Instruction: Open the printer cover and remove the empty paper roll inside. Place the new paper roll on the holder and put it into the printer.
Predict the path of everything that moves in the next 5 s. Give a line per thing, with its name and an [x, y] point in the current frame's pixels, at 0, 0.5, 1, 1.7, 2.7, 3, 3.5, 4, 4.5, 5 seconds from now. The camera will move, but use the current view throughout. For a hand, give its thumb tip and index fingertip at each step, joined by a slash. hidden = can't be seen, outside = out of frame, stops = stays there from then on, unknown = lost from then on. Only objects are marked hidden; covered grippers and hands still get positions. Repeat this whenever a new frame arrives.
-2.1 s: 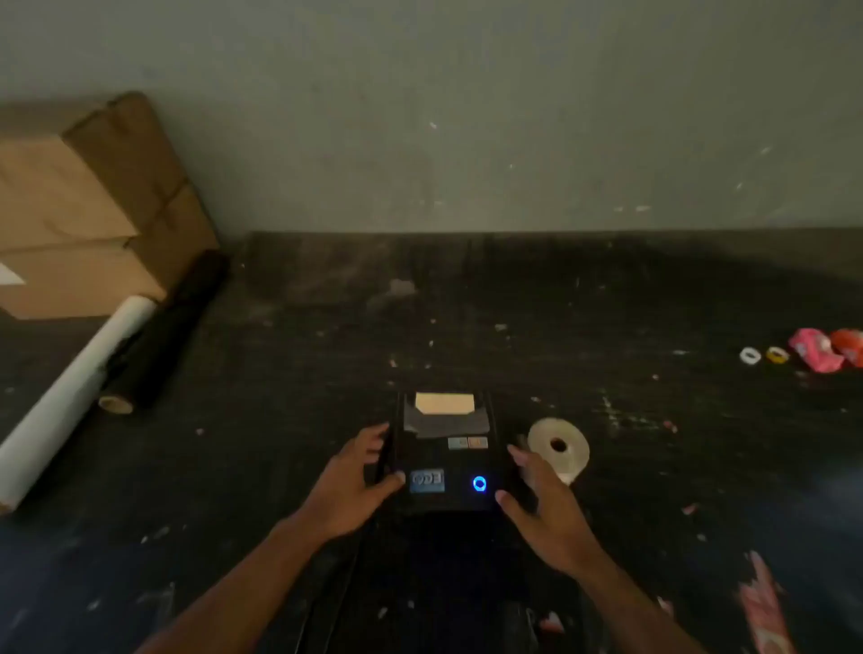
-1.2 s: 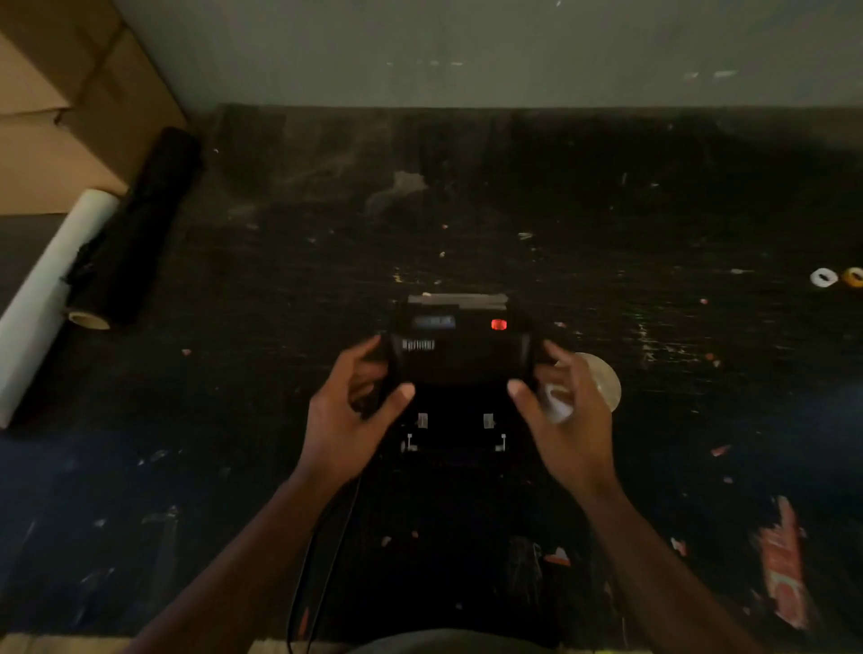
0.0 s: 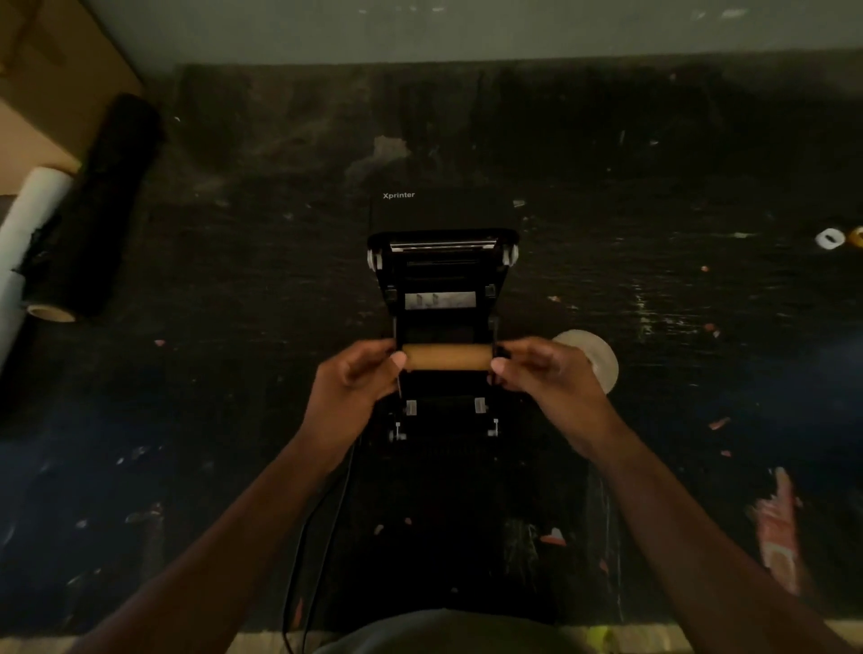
empty brown cardboard core: [448, 357] [499, 468] [551, 489] [664, 508] [604, 442] stops
white paper roll: [584, 364] [584, 364] [584, 364] [584, 364] [584, 364] [577, 371] [602, 352] [639, 439] [608, 431] [574, 438]
black roll holder spindle: [448, 357] [498, 467] [548, 487] [580, 481] [565, 472] [564, 471] hidden hidden hidden hidden
black holder end disc: [495, 356] [607, 473] hidden hidden hidden hidden hidden hidden hidden hidden
small red tape piece: hidden [582, 405] [582, 405] [582, 405] [582, 405] [591, 398] [609, 384] [666, 451] [616, 418] [612, 430]
left hand: [397, 362]/[401, 347] [456, 459]/[455, 451] [508, 478]/[504, 469] [548, 461]/[546, 461] [546, 459]/[529, 458] [544, 456]/[527, 455] [571, 460]/[552, 422] [670, 418]/[621, 372] [585, 419]/[567, 403] [561, 434]/[539, 410]
right hand: [496, 366]/[492, 347] [600, 476]/[607, 466] [610, 479]/[596, 470] [702, 511]/[699, 504] [603, 412]/[625, 370] [571, 410]/[580, 368] [629, 355]/[637, 349] [639, 461]/[619, 400] [624, 473]/[625, 366] [632, 445]/[629, 431]

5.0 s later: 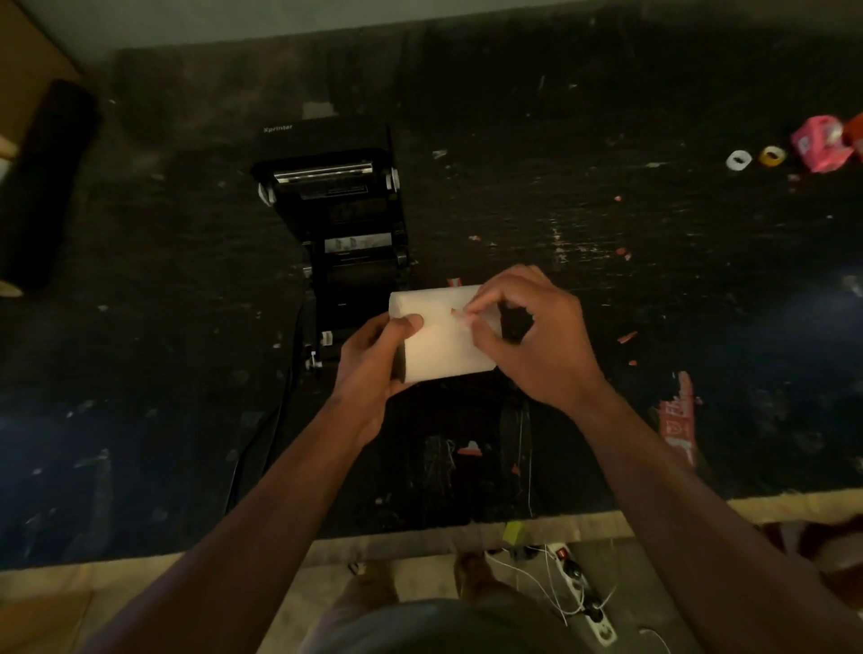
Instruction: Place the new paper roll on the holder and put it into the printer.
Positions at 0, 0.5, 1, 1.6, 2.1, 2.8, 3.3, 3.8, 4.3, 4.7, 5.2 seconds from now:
white paper roll: [446, 333] [373, 340] [354, 352] [329, 378] [348, 378] [386, 380] [416, 371] [535, 359] [590, 391] [621, 433] [626, 437]
black roll holder spindle: hidden hidden hidden [474, 405] [463, 345] [447, 370] [470, 368] [483, 343] [539, 373] [569, 412] [573, 415]
small red tape piece: [465, 314] hidden hidden hidden hidden hidden [510, 345] stops
left hand: [419, 321]/[415, 312] [336, 331]/[344, 328] [311, 345]/[326, 341] [277, 379]/[309, 366] [297, 376]/[335, 357] [339, 373]/[362, 358] [377, 360]/[395, 351] [486, 315]/[493, 317] [529, 377]/[532, 356] [496, 401]/[501, 384] [502, 415]/[501, 401]
right hand: [474, 320]/[472, 308] [510, 361]/[509, 354] [503, 365]/[496, 346] [465, 364]/[443, 355] [510, 343]/[511, 317] [465, 377]/[461, 350] [473, 364]/[465, 363] [575, 358]/[569, 358] [629, 390]/[629, 390] [670, 434]/[666, 424] [673, 440]/[666, 429]

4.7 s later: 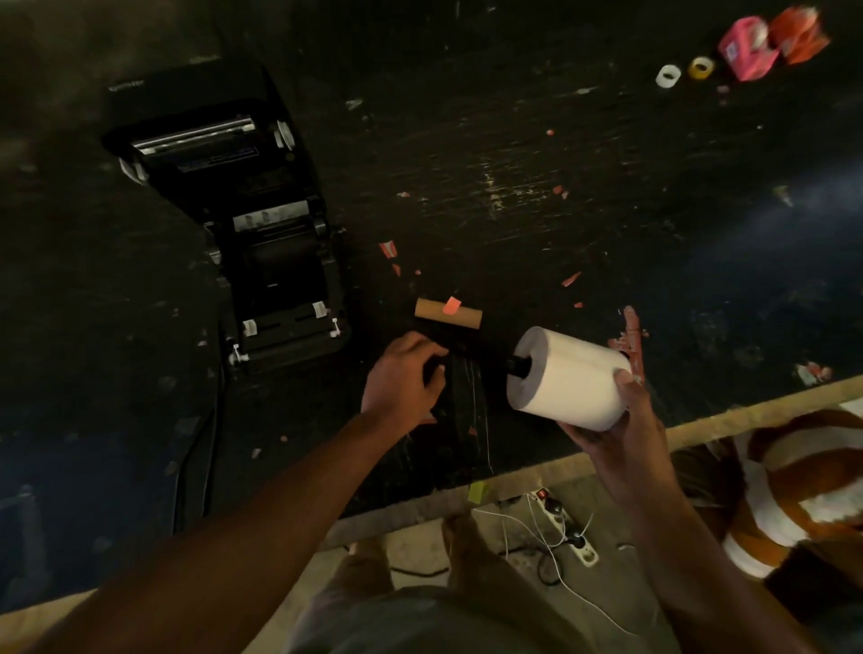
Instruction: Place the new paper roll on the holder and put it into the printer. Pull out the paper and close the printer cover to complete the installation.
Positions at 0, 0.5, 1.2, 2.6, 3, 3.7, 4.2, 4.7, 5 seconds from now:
white paper roll: [569, 379] [574, 382] [499, 358] [211, 321] [239, 247] [265, 256] [260, 253] [263, 254] [267, 258]
black roll holder spindle: [518, 365] [523, 369] [447, 347] [265, 295] [288, 233] [306, 244] hidden hidden hidden
black holder end disc: hidden [442, 385] [419, 339] [149, 347] [191, 259] [223, 268] hidden hidden hidden
left hand: [442, 367]/[446, 348] [451, 380]/[449, 365] [412, 361]/[411, 329] [179, 363]/[190, 334] [211, 276]/[191, 249] [241, 283]/[220, 256] [235, 286]/[224, 281] [234, 282]/[238, 296] [241, 297]/[244, 304]
right hand: [613, 374]/[611, 363] [618, 379]/[611, 369] [547, 349]/[539, 345] [226, 322]/[255, 282] [268, 257]/[286, 235] [295, 264]/[306, 242] [302, 266]/[303, 265] [304, 276]/[307, 278] [306, 289]/[312, 287]

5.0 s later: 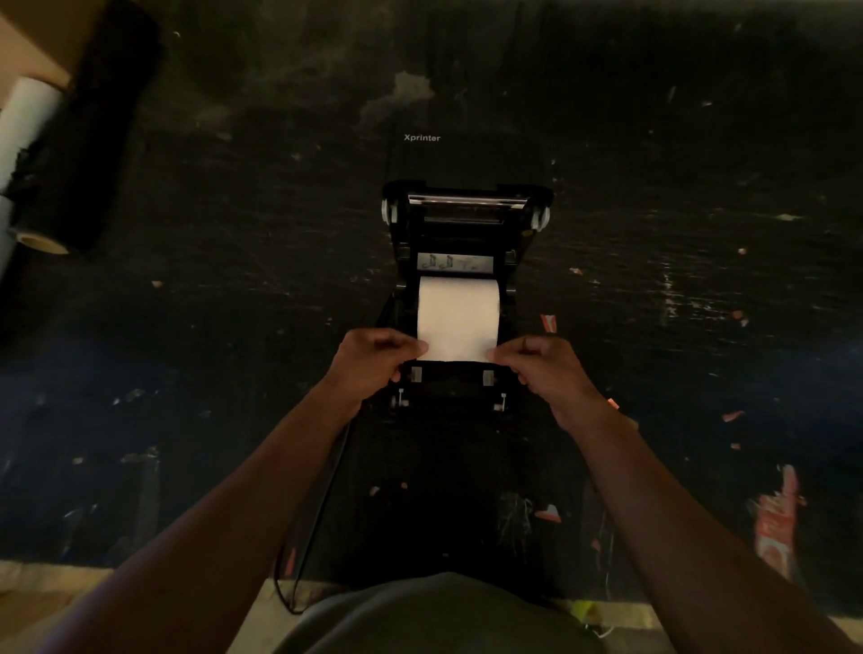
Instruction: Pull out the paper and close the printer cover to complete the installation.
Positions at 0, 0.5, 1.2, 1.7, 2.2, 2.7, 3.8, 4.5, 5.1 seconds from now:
black printer cover: [467, 202] [467, 202] [467, 202] [467, 202] [467, 202] [467, 202] [460, 329] [455, 349] [456, 353]
left hand: [424, 346]/[419, 350] [424, 362]/[417, 357] [421, 361]/[411, 363] [444, 398]/[433, 391] [431, 431]/[439, 405] [422, 427]/[439, 419] [390, 367]/[370, 323] [394, 412]/[377, 368] [392, 411]/[375, 369]
right hand: [487, 357]/[493, 356] [483, 364]/[487, 359] [496, 361]/[497, 361] [463, 402]/[463, 390] [472, 425]/[466, 413] [477, 433]/[474, 426] [531, 364]/[546, 345] [511, 416]/[533, 389] [512, 415]/[530, 390]

